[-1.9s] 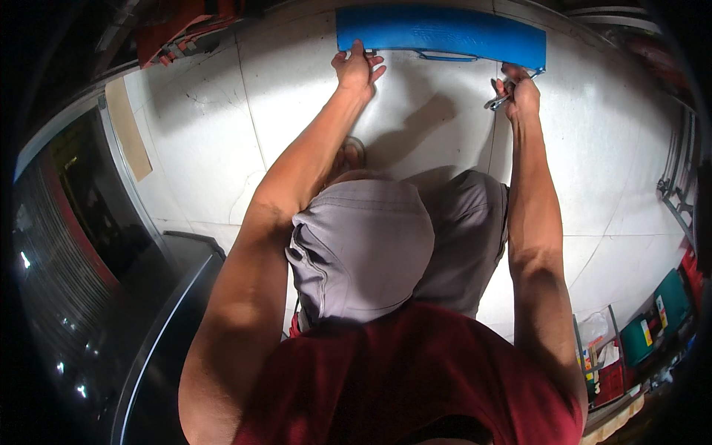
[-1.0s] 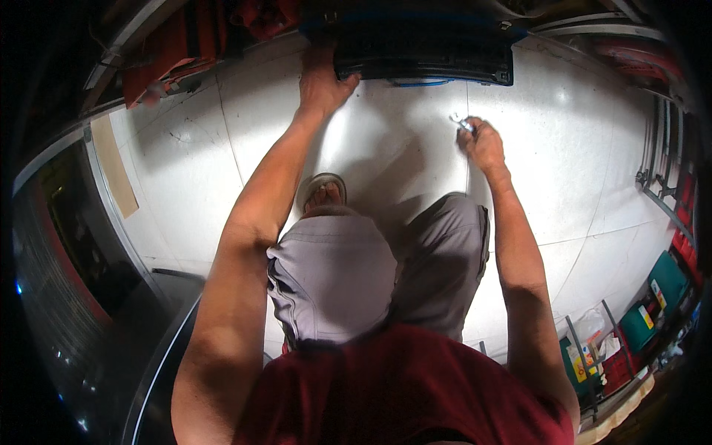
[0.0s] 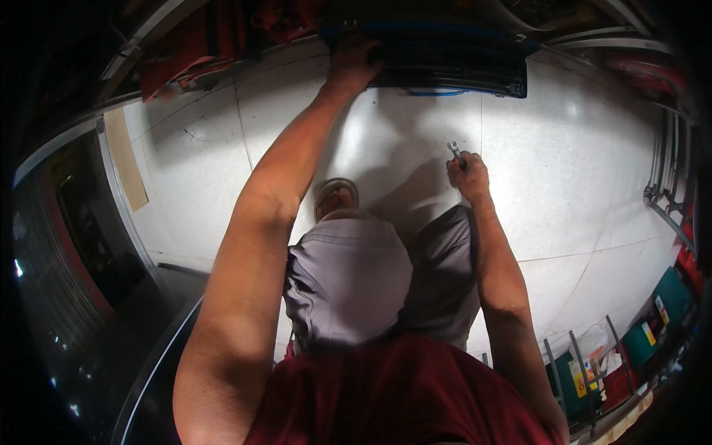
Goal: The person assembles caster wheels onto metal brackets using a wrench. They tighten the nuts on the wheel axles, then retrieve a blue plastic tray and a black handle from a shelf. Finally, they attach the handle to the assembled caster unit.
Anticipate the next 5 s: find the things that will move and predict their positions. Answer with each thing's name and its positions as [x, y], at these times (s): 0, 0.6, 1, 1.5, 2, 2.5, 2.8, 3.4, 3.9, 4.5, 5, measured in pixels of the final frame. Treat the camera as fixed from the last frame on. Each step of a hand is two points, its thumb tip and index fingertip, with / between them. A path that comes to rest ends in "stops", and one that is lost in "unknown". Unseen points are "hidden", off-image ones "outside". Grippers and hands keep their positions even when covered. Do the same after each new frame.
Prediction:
small silver combination wrench: [459, 158] [463, 152] [448, 174] [380, 242] [358, 249] [355, 242] [359, 252] [453, 206] [446, 216] [443, 219] [443, 221]
black socket: hidden [413, 91] [363, 161] [291, 245] [283, 246] [277, 235] [276, 242] [441, 171] [437, 197] [434, 199] [433, 202]
left hand: [383, 61]/[377, 41] [398, 85]/[406, 79] [343, 167]/[347, 144] [275, 267]/[266, 216] [255, 260]/[261, 221] [251, 252]/[261, 217] [249, 249]/[263, 217] [384, 119]/[383, 105] [420, 81]/[421, 71] [417, 78]/[415, 71] [442, 74]/[438, 67]
right hand: [451, 163]/[458, 163] [452, 152]/[453, 153] [381, 190]/[385, 154] [307, 260]/[307, 223] [299, 264]/[297, 228] [293, 257]/[287, 218] [289, 269]/[286, 231] [444, 184]/[437, 180] [442, 205]/[437, 203] stops

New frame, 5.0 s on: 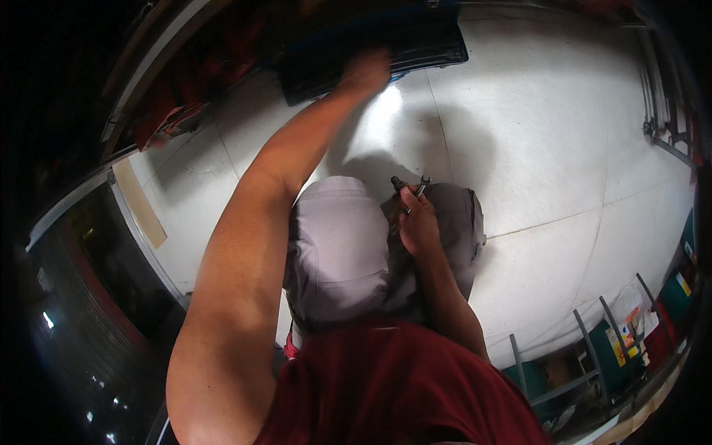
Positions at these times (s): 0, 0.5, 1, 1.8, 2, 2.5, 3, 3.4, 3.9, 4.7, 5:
small silver combination wrench: [413, 201] [412, 204] [404, 196] [529, 198] [528, 341] [475, 408] [451, 397] [474, 328] [329, 435] hidden hidden
black socket: [398, 185] [398, 187] [386, 189] [465, 153] [443, 297] [435, 388] [426, 367] [416, 281] [298, 397] hidden hidden
black ratchet handle: hidden hidden hidden [332, 127] [348, 336] [349, 363] [359, 357] [376, 315] [325, 439] hidden hidden
left hand: [384, 63]/[381, 58] [296, 86]/[291, 78] [298, 83]/[295, 74] [270, 19]/outside [249, 258]/[378, 201] [308, 347]/[380, 323] [350, 324]/[420, 317] [371, 266]/[403, 247] [277, 335]/[336, 331] unknown
right hand: [405, 190]/[401, 185] [404, 193]/[402, 189] [393, 195]/[388, 189] [451, 186]/[473, 124] [426, 322]/[474, 291] [407, 384]/[436, 379] [392, 369]/[408, 350] [417, 316]/[452, 302] outside/[328, 387] unknown

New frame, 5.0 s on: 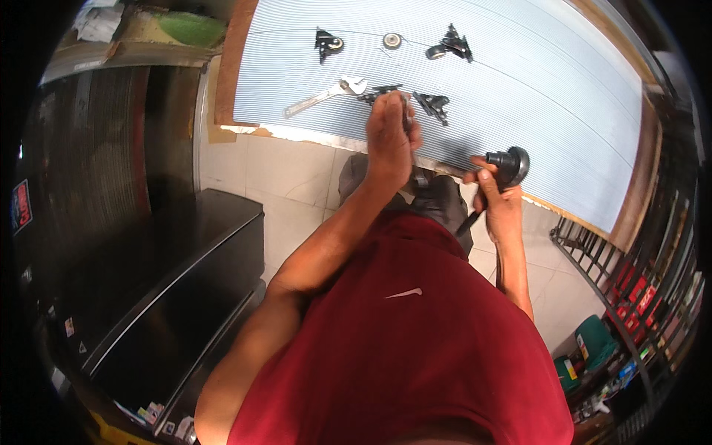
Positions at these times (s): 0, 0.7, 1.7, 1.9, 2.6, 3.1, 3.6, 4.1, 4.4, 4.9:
small silver combination wrench: [407, 120] [366, 115] [387, 92] [381, 148] [362, 186] [368, 180] [409, 154] [431, 149] [429, 103] [428, 104]
black socket: [496, 159] [384, 88] [446, 67] [456, 77] [476, 103] [478, 110] [484, 109] [519, 83] [515, 86] [510, 79]
black ratchet handle: [491, 194] [412, 115] [422, 119] [431, 129] [443, 159] [447, 161] [451, 166] [472, 134] stops
black swivel caster wheel: [378, 92] [384, 97] [405, 76] [416, 86] [436, 123] [439, 131] [451, 127] [472, 96] [470, 99] [465, 95]
left hand: [395, 101]/[407, 105] [365, 116]/[373, 110] [387, 100]/[395, 81] [387, 120]/[392, 100] [346, 174]/[347, 180] [341, 185]/[351, 184] [382, 154]/[401, 141] [408, 156]/[428, 137] [410, 119]/[431, 87] [416, 114]/[440, 91]
right hand: [482, 168]/[472, 161] [386, 106]/[403, 97] [409, 95]/[420, 94] [421, 101]/[426, 95] [454, 136]/[442, 123] [453, 145]/[444, 128] [460, 146]/[451, 133] [483, 122]/[470, 102] [472, 124]/[468, 102] [470, 121]/[463, 101]

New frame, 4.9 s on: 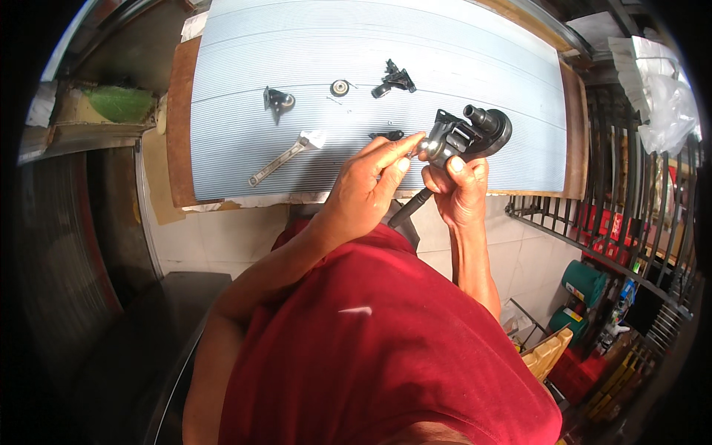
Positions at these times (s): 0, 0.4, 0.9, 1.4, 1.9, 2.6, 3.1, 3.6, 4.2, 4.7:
small silver combination wrench: [412, 151] [412, 144] [381, 165] hidden hidden hidden hidden hidden hidden hidden
black socket: [476, 116] [465, 114] [403, 121] [381, 137] [426, 147] [417, 152] [405, 147] [397, 161] [389, 147] [386, 168]
black ratchet handle: [451, 171] [448, 169] [423, 164] [403, 168] [442, 183] [419, 198] [409, 195] [415, 192] [403, 195] [415, 192]
black swivel caster wheel: [446, 139] [440, 136] [396, 144] [384, 160] [396, 152] [406, 123] [398, 123] [396, 142] [384, 133] [388, 150]
left hand: [405, 163]/[418, 137] [410, 151]/[418, 126] [398, 174]/[393, 153] [382, 164]/[382, 170] [385, 167]/[382, 161] [395, 150]/[389, 135] [386, 145]/[380, 129] [379, 154]/[380, 144] [369, 149]/[370, 141] [364, 161]/[368, 151]
right hand: [454, 159]/[438, 141] [436, 154]/[439, 135] [396, 157]/[415, 133] [380, 178]/[402, 141] [449, 165]/[435, 171] [445, 179]/[414, 183] [431, 172]/[410, 165] [400, 208]/[400, 181] [387, 190]/[387, 166] [401, 210]/[399, 175]

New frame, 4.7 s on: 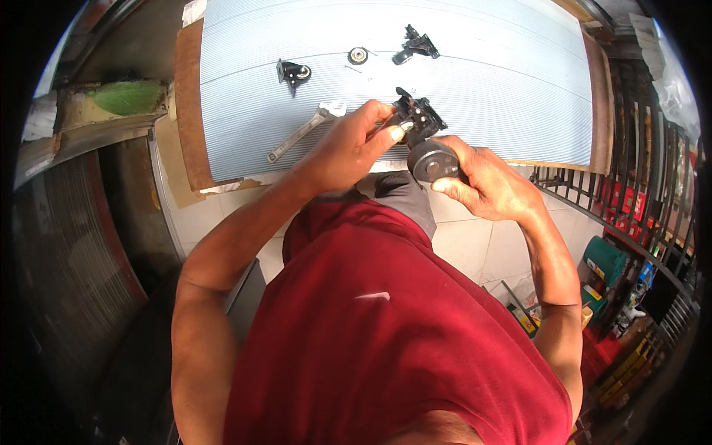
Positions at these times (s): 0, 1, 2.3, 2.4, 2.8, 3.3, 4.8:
black socket: [415, 140] [407, 133] [422, 126] [428, 119] [433, 126] [477, 137] [473, 133]
black ratchet handle: [447, 166] [431, 156] [461, 124] [450, 137] [468, 131] [490, 145] [465, 152]
black swivel caster wheel: [416, 120] [400, 116] [414, 96] [417, 88] [421, 93] [471, 105] [457, 96]
left hand: [391, 133]/[394, 122] [386, 128]/[391, 125] [400, 111]/[392, 87] [402, 111]/[395, 84] [413, 118]/[402, 87] [453, 134]/[444, 89] [440, 127]/[435, 89]
right hand: [432, 186]/[429, 147] [424, 165]/[419, 151] [418, 137]/[426, 138] [420, 134]/[428, 134] [429, 141]/[439, 120] [510, 149]/[463, 127] [472, 152]/[454, 131]

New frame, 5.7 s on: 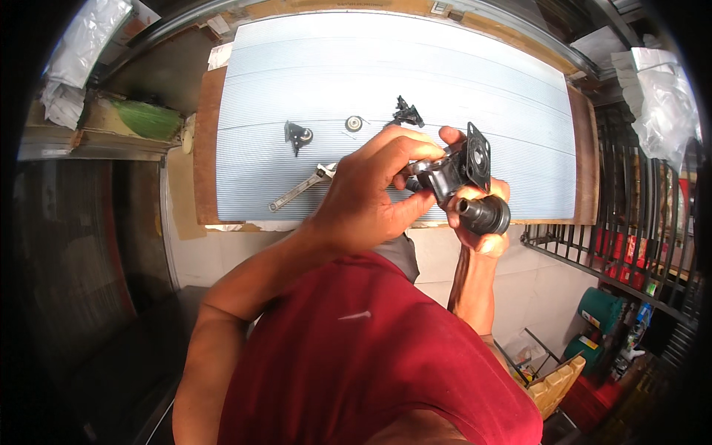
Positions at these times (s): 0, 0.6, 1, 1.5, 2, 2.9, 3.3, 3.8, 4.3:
small silver combination wrench: [409, 170] [421, 169] [397, 179] [382, 165] [376, 191] [366, 233] [370, 233] hidden hidden
black socket: [468, 209] [484, 185] [474, 175] [423, 169] [412, 178] [403, 187] [399, 195] [407, 195] [414, 205]
black ratchet handle: [481, 216] [460, 199] [451, 196] [419, 196] [407, 207] [412, 208] [412, 206] [409, 224] [409, 231]
black swivel caster wheel: [457, 167] [454, 164] [447, 155] [411, 151] [402, 156] [390, 172] [385, 174] [396, 171] [410, 177]
left hand: [433, 196]/[440, 155] [418, 154]/[426, 145] [419, 181]/[418, 150] [394, 171]/[401, 161] [388, 168]/[399, 160] [382, 169]/[394, 180] [381, 183]/[388, 168] [386, 188]/[390, 162] [395, 197]/[401, 169]
right hand: [484, 247]/[454, 188] [510, 216]/[478, 174] [491, 206]/[461, 166] [417, 184]/[415, 171] [407, 193]/[405, 185] [392, 200]/[397, 194] [388, 204]/[394, 198] [399, 201]/[405, 185] [425, 209]/[413, 186]

